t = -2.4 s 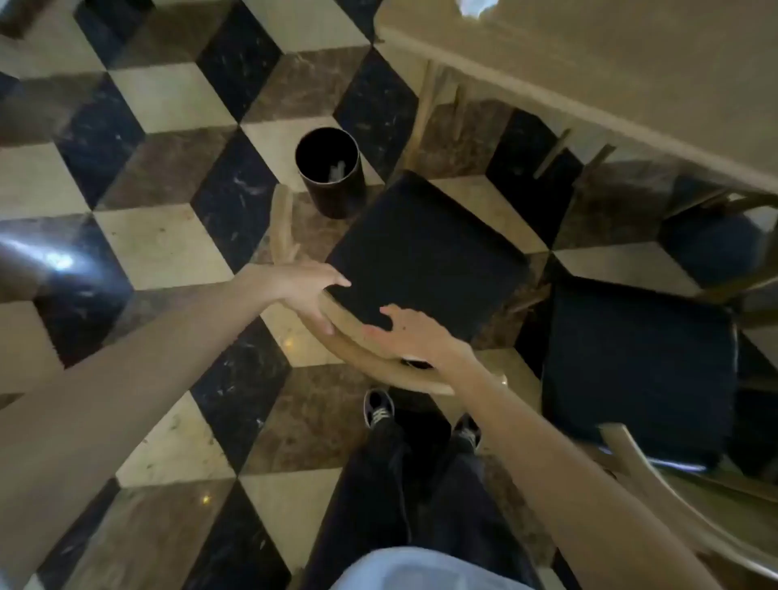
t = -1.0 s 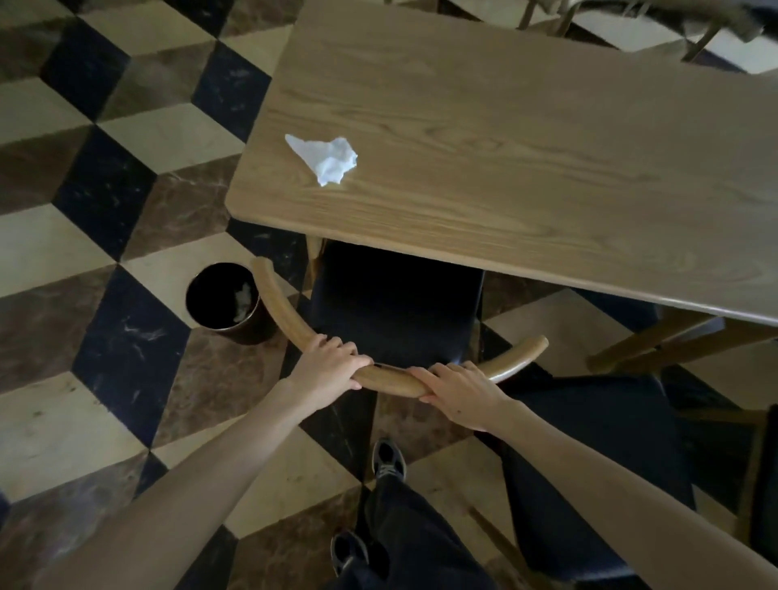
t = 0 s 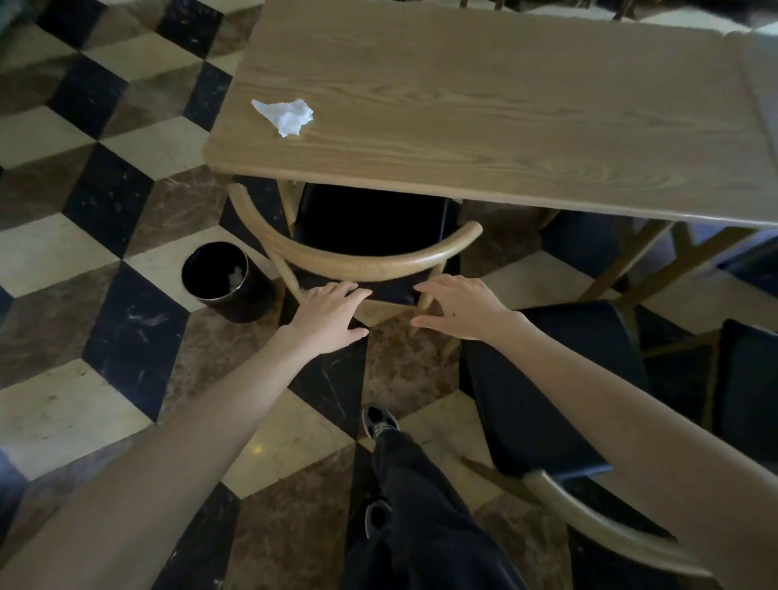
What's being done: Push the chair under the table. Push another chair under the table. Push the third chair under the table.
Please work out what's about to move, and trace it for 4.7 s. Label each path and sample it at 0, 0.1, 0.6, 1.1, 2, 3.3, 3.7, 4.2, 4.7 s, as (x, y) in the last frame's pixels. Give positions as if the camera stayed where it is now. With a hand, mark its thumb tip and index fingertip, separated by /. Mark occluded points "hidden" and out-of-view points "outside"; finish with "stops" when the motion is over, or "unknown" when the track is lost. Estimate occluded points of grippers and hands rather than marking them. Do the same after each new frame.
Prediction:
wooden chair with black seat: (553, 404) (553, 404) (553, 404) (561, 397) (557, 299) (558, 275) stops
wooden chair with black seat: (748, 392) (748, 392) (748, 392) (748, 392) (748, 392) (748, 392) outside outside outside
left hand: (367, 328)/(369, 287) (402, 360)/(401, 316) (660, 532)/(639, 478) (697, 568)/(695, 523) (611, 346)/(618, 325) (728, 350)/(734, 316) outside outside outside
right hand: (414, 318)/(417, 282) (442, 352)/(444, 314) (723, 548)/(696, 492) (777, 561)/(746, 525) (688, 345)/(669, 325) outside outside outside outside

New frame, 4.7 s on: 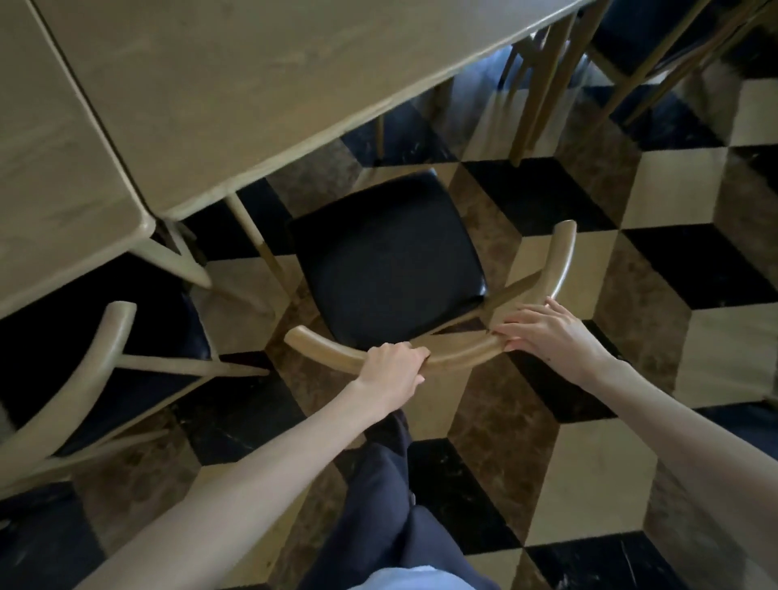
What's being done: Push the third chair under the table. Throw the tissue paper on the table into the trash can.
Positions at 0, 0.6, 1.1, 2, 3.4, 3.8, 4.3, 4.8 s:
wooden chair with black seat: (395, 274) (355, 223) (341, 209) (321, 196) hidden hidden hidden hidden
left hand: (425, 375)/(424, 348) (379, 258)/(378, 245) (364, 252)/(366, 236) (281, 320)/(244, 280) outside outside outside outside
right hand: (512, 349)/(498, 332) (458, 225)/(441, 210) (440, 218)/(427, 205) (305, 276)/(280, 231) outside outside outside outside

